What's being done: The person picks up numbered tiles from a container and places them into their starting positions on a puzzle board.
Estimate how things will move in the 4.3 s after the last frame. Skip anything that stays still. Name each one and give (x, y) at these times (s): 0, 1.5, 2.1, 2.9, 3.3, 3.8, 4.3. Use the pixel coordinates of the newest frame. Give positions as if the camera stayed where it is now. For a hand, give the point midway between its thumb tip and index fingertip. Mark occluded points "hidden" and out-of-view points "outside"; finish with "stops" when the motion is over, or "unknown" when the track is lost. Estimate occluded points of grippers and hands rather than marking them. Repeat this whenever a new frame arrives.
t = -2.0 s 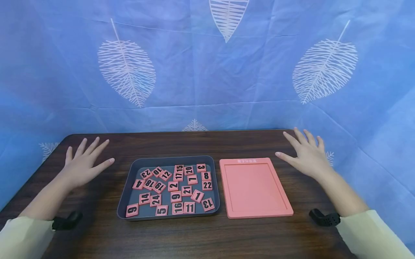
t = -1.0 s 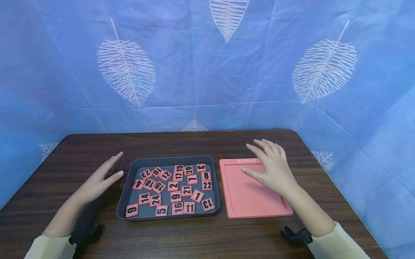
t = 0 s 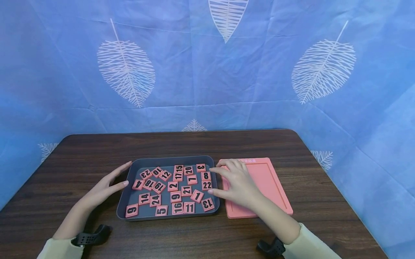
pink number 1 tile: (197, 196) (197, 196) (197, 196) (208, 180) (218, 171) (228, 166) (230, 169)
right hand: (214, 181) (203, 198) (203, 198) (214, 182) (225, 173) (235, 167) (237, 169)

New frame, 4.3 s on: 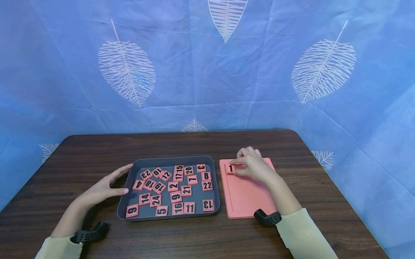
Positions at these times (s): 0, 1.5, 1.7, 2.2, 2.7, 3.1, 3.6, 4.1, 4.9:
right hand: (237, 169) (233, 164) (230, 163) (220, 167) (206, 177) (191, 182) (181, 183) (176, 184) (176, 187)

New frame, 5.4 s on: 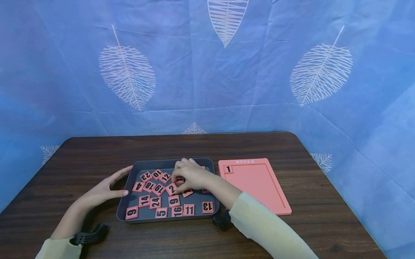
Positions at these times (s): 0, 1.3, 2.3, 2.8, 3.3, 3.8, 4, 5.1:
pink number 2 tile: (172, 189) (218, 169) (237, 169) stops
right hand: (179, 189) (226, 170) (244, 169) (242, 168) (239, 164) (230, 164) (226, 166) (206, 173)

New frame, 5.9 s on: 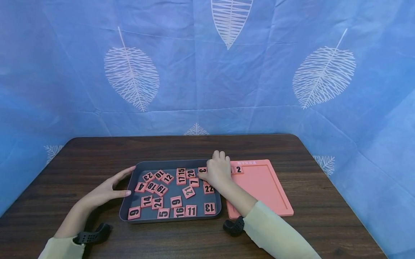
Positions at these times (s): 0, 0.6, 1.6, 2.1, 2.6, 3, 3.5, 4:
pink number 3 tile: (202, 170) (202, 169) (231, 168) (246, 168) stops
right hand: (209, 176) (209, 172) (237, 170) (253, 170) (255, 170) (254, 170) (252, 168) (229, 165)

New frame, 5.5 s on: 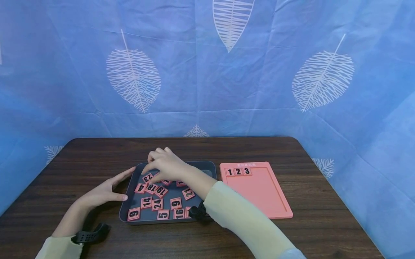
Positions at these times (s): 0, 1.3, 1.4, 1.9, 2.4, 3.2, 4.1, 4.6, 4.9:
pink number 4 tile: (140, 189) (140, 188) (140, 188) (141, 189) (143, 186) (159, 176) (210, 165) (239, 162) (250, 164)
right hand: (151, 179) (144, 188) (144, 188) (144, 190) (147, 188) (163, 178) (215, 167) (244, 165) (255, 167)

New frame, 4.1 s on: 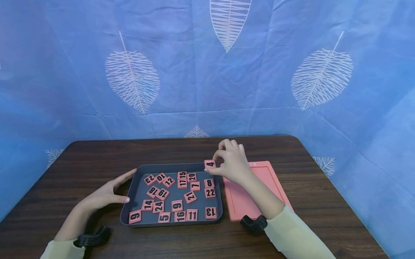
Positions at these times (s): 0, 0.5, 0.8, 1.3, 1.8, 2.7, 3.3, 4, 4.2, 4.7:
pink number 4 tile: (210, 165) (239, 161) (250, 163) (260, 168) (260, 170) (256, 171) stops
right hand: (215, 167) (245, 164) (255, 166) (266, 172) (267, 175) (265, 176) (263, 171) (226, 175) (213, 183) (182, 203)

